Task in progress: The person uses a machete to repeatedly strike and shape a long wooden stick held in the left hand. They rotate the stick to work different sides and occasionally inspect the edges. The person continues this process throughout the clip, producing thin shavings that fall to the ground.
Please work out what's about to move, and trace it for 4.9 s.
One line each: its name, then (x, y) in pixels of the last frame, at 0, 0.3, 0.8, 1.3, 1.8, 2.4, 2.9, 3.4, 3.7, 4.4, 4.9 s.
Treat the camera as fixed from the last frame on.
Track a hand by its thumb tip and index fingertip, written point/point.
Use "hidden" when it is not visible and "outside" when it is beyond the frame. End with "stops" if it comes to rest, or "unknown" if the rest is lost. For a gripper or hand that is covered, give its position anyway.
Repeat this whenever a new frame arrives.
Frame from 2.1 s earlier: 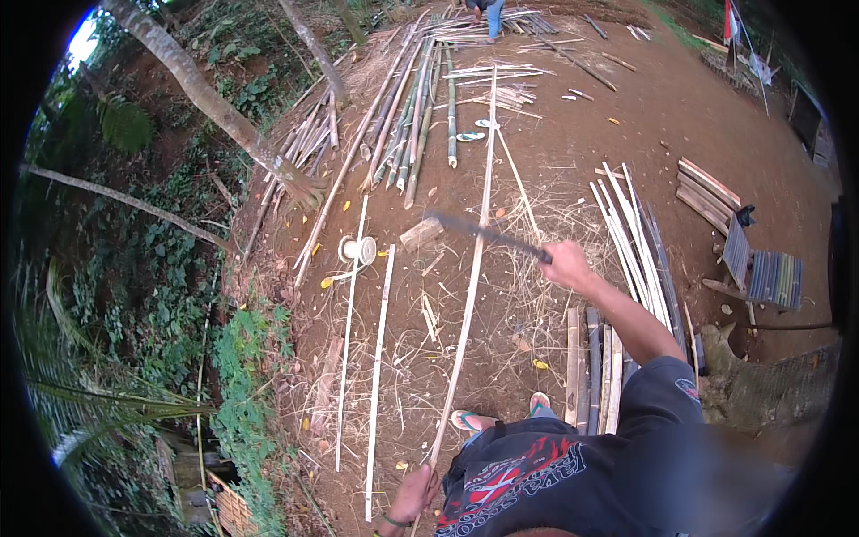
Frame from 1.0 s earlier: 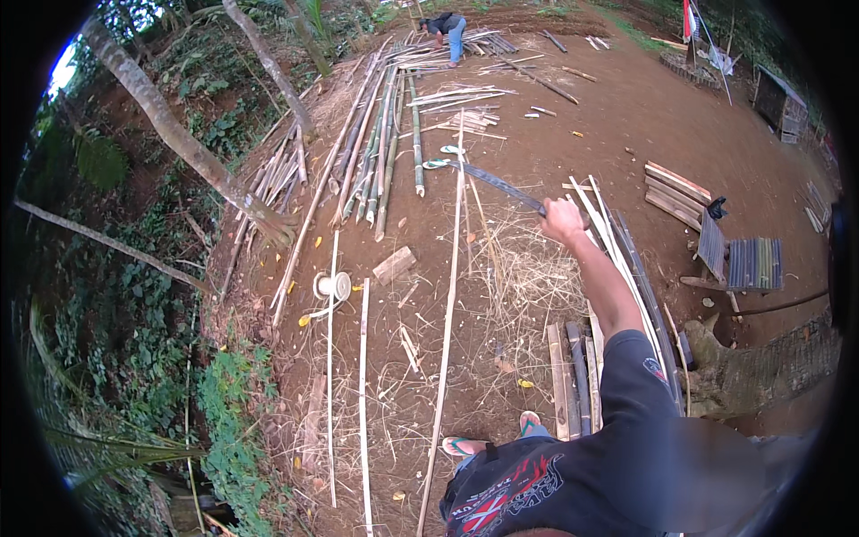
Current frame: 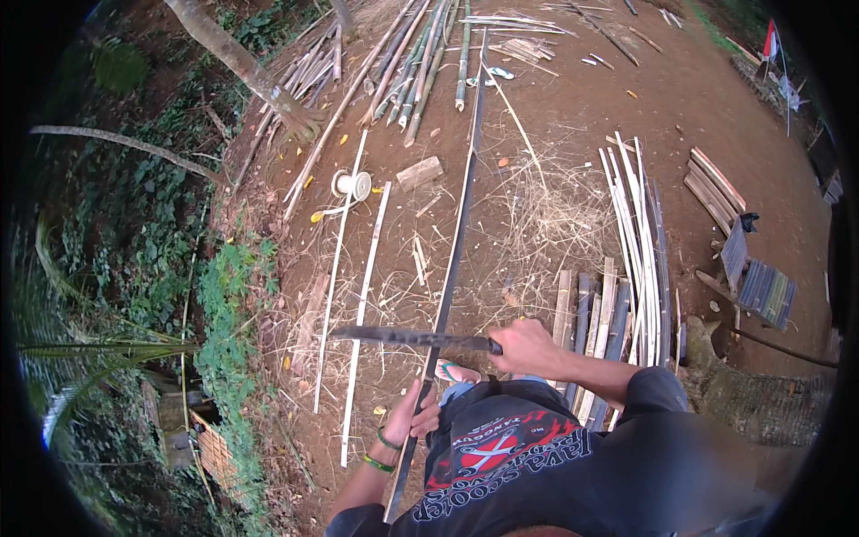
machete: (429, 340) (458, 235) (501, 182) (506, 161) (498, 158) (471, 192) (492, 222) (491, 242) (509, 172) (542, 126) (531, 128)
long split bamboo strip: (450, 282) (446, 278) (464, 261) (471, 261) (459, 247) (444, 195) (476, 188) (476, 201) (492, 225) (473, 257) (480, 291)
left hand: (412, 380)/(423, 407) (410, 385)/(423, 412) (408, 415)/(418, 441) (413, 413)/(412, 441) (402, 385)/(440, 400) (432, 227)/(469, 219) (468, 246)/(485, 244) (466, 260)/(471, 274) (464, 292)/(478, 308) (443, 345)/(442, 354) (436, 382)/(433, 390)
right hand: (498, 353)/(504, 347) (527, 258)/(530, 255) (551, 214)/(552, 215) (496, 217)/(492, 220) (468, 226)/(474, 223) (446, 272)/(447, 267) (520, 274)/(529, 270) (551, 264)/(559, 256) (576, 194)/(583, 196) (596, 163)/(600, 160) (580, 159)/(581, 157)

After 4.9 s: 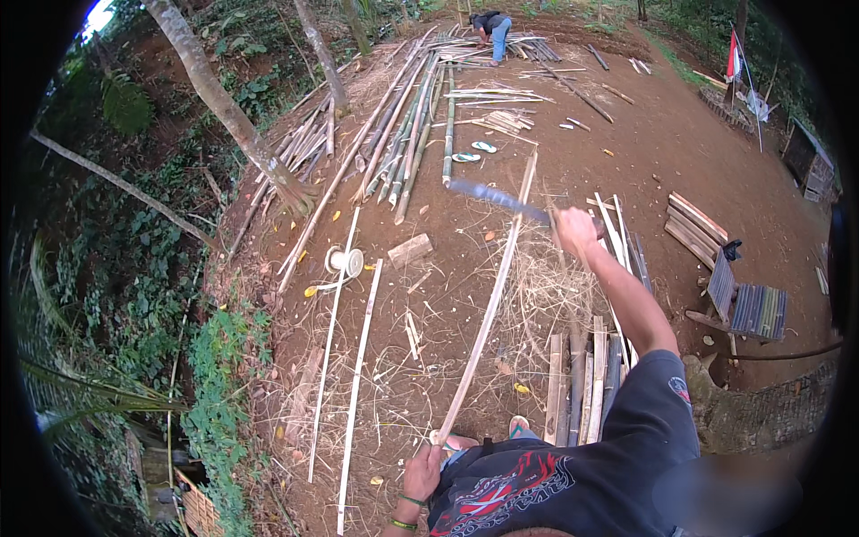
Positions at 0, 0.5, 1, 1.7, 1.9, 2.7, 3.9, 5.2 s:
machete: (513, 204) (585, 172) (448, 367) (496, 242) (452, 377) (493, 211) (469, 270) (466, 255)
long split bamboo strip: (474, 360) (449, 375) (441, 358) (449, 367) (441, 365) (438, 365) (434, 372) (437, 360)
left hand: (436, 446)/(434, 454) (415, 466)/(417, 481) (419, 437)/(429, 459) (421, 470)/(432, 490) (420, 460)/(433, 480) (411, 481)/(427, 500) (406, 473)/(421, 501) (413, 470)/(417, 500)
right hand: (559, 228)/(560, 226) (600, 213)/(602, 213) (503, 358)/(504, 353) (546, 274)/(548, 276) (514, 358)/(511, 352) (551, 230)/(549, 229) (530, 264)/(534, 264) (512, 275)/(519, 276)

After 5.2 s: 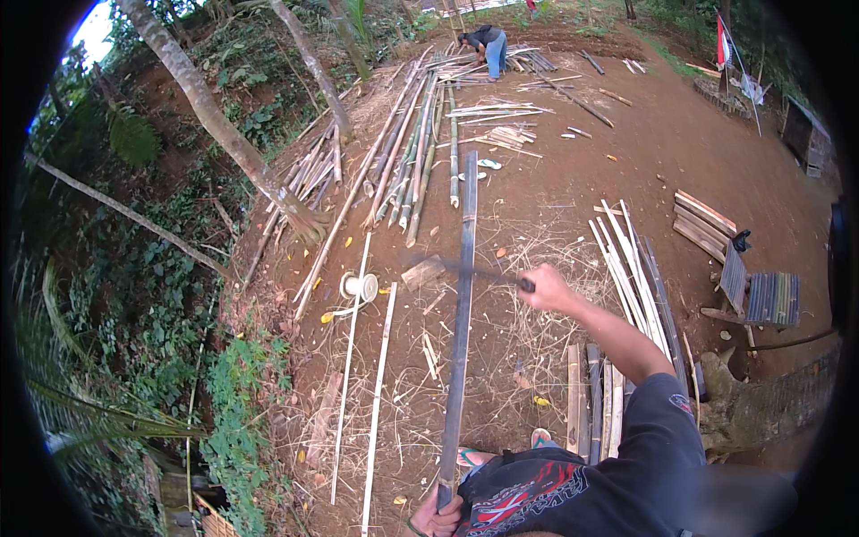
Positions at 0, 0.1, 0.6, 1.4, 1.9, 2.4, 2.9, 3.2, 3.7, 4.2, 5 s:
machete: (481, 273) (487, 266) (492, 225) (470, 272) (465, 371) (495, 241) (498, 249) (564, 198) (458, 365) (490, 298) (501, 281)
long split bamboo strip: (456, 376) (458, 378) (458, 367) (456, 374) (454, 367) (450, 394) (445, 412) (447, 426) (453, 382) (446, 379) (460, 375)
left hand: (435, 484)/(439, 513) (431, 488)/(439, 516) (429, 488)/(442, 510) (458, 466)/(458, 473) (446, 477)/(445, 487) (438, 504)/(440, 510) (431, 511)/(436, 518) (426, 533)/(429, 532) (447, 455)/(449, 461) (443, 462)/(446, 471) (450, 476)/(452, 484)
right hand: (527, 289)/(533, 290) (536, 269)/(538, 268) (537, 267)/(542, 268) (530, 298)/(533, 298) (523, 336)/(527, 330) (542, 276)/(544, 273) (550, 260)/(551, 259) (588, 234)/(593, 234) (507, 382)/(515, 382) (542, 302)/(545, 302) (544, 307)/(545, 307)

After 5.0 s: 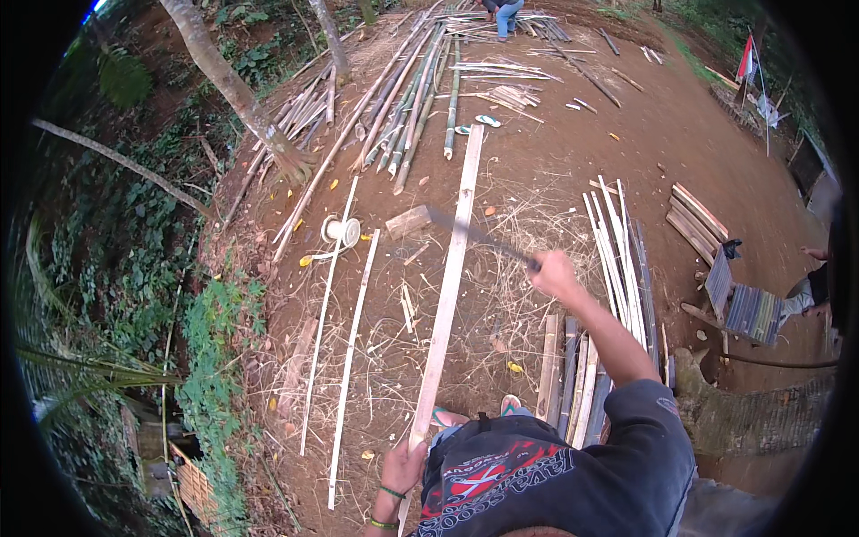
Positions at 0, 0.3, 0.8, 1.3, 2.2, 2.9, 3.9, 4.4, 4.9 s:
machete: (491, 243) (510, 232) (471, 252) (534, 193) (538, 189) (544, 186) (663, 152) (656, 150) (456, 229)
long split bamboo strip: (440, 338) (439, 353) (437, 337) (451, 357) (466, 355) (468, 334) (491, 352) (417, 329) (433, 310)
left hand: (423, 444)/(425, 452) (417, 454)/(421, 463) (433, 433)/(430, 444) (426, 461)/(422, 468) (421, 471)/(417, 478) (422, 463)/(421, 476) (431, 469)/(428, 477) (393, 455)/(390, 454) (406, 404)/(401, 417)
right hand: (533, 276)/(534, 276) (552, 272)/(553, 274) (519, 294)/(524, 293) (566, 246)/(566, 249) (537, 241)/(536, 248) (531, 258)/(531, 261) (644, 218)/(644, 221) (650, 203)/(659, 194) (440, 288)/(449, 281)

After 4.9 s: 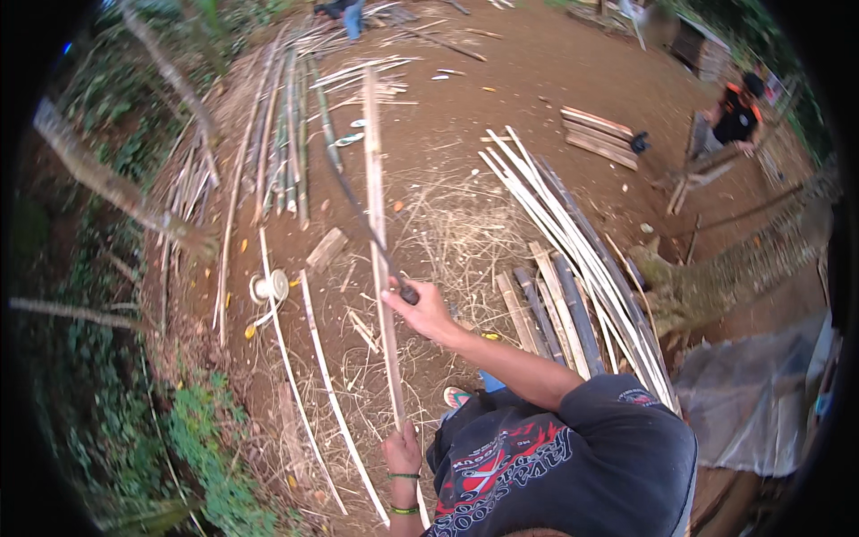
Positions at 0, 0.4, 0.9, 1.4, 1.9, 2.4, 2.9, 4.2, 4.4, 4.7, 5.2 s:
machete: (372, 235) (368, 220) (375, 338) (375, 173) (384, 139) (391, 136) (332, 207) hidden hidden hidden (416, 253)
long split bamboo strip: (387, 322) (382, 319) (370, 317) (392, 313) (381, 312) (373, 336) (372, 333) (368, 341) (388, 337) (390, 312) (414, 301)
left hand: (410, 423)/(413, 437) (385, 415)/(414, 431) (389, 388)/(400, 397) (412, 419)/(423, 429) (424, 439)/(419, 442) (414, 446)/(425, 454) (407, 437)/(441, 451) (388, 434)/(413, 451) (394, 430)/(419, 446) (390, 407)/(410, 426) (394, 376)/(416, 403)
right hand: (383, 298)/(389, 287) (366, 283)/(376, 281) (427, 315)/(432, 307) (434, 184)/(436, 186) (433, 170)/(437, 170) (431, 155)/(432, 156) (395, 207)/(400, 205) (560, 326)/(568, 325) (582, 350)/(591, 351) (553, 347)/(562, 350) (415, 313)/(431, 319)

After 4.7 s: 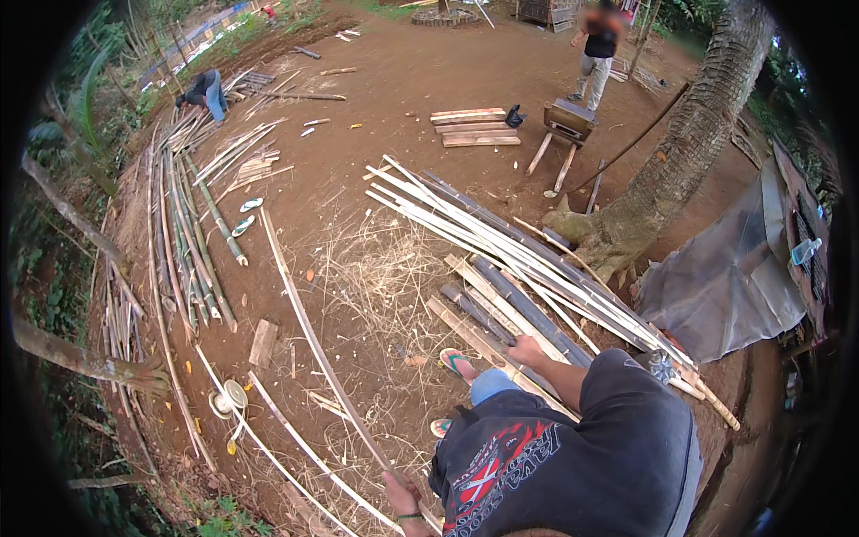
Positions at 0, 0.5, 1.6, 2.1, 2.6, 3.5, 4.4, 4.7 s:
machete: hidden (333, 330) (361, 354) (345, 327) (338, 309) (223, 388) (240, 357) (257, 367)
long split bamboo strip: (337, 389) (351, 374) (234, 380) (63, 350) (158, 338) (261, 381) (277, 384) (278, 381)
left hand: (380, 473)/(407, 481) (367, 447)/(399, 462) (262, 443)/(293, 444) (39, 340)/(70, 330) (159, 319)/(163, 322) (276, 349)/(272, 350) (292, 349)/(284, 348) (285, 378)/(277, 375)
right hand: (504, 351)/(514, 349) (356, 385)/(374, 384) (384, 385)/(399, 385) (369, 374)/(382, 375) (367, 355)/(382, 359) (288, 441)/(303, 425) (264, 430)/(275, 429) (262, 430)/(274, 430)

